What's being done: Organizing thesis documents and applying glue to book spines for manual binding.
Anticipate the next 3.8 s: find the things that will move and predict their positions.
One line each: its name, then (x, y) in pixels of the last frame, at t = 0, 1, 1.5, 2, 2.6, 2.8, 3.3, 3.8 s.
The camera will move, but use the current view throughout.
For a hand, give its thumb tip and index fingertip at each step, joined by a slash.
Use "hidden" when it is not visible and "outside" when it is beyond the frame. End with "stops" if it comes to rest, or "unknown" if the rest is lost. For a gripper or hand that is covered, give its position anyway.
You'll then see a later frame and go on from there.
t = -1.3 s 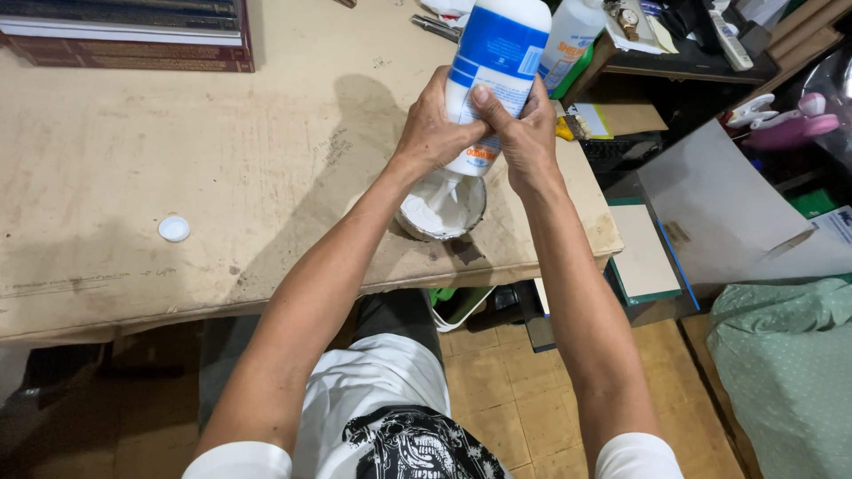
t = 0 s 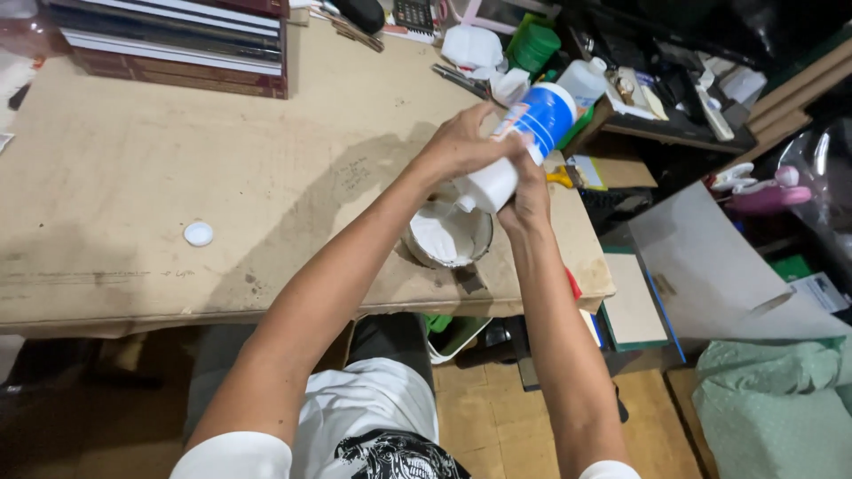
white and blue glue bottle: (519, 144) (524, 184) (517, 186) (501, 188) (484, 216) (465, 234) (448, 245) (469, 254)
small white bottle cap: (198, 234) (198, 234) (198, 234) (201, 229) (279, 245) (325, 271) (374, 285) (356, 285)
left hand: (526, 134)/(491, 108) (431, 155)/(425, 115) (187, 252)/(166, 226) (207, 235)/(209, 205) (293, 251)/(296, 221) (357, 277)/(339, 247) (400, 291)/(374, 268) (380, 279)/(368, 259)
right hand: (511, 135)/(507, 131) (562, 159)/(530, 169) (560, 170)/(533, 167) (546, 166)/(514, 167) (536, 193)/(498, 189) (514, 208)/(473, 203) (493, 217)/(451, 211) (507, 251)/(478, 216)

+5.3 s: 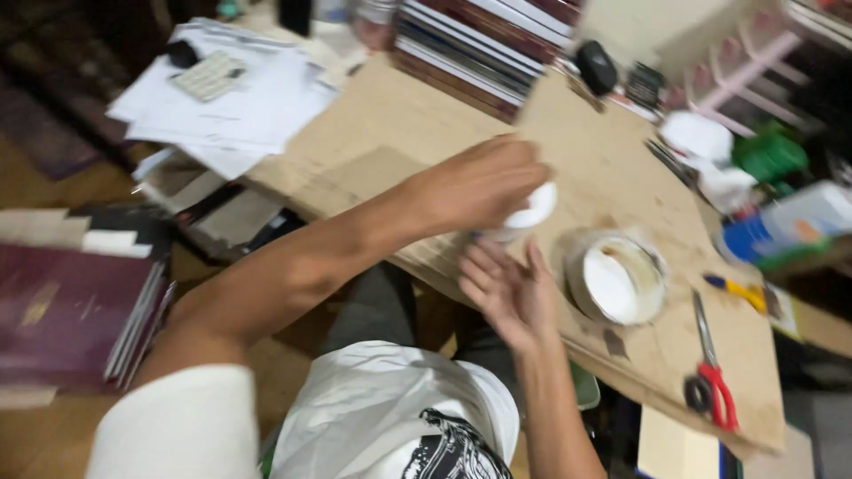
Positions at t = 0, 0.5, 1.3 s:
white and blue glue bottle: (519, 216) (515, 196) (515, 196)
left hand: (533, 202)/(530, 183) (544, 175)/(568, 150) (572, 161)/(556, 143)
right hand: (535, 232)/(486, 240) (474, 197)/(547, 163) (491, 191)/(545, 160)

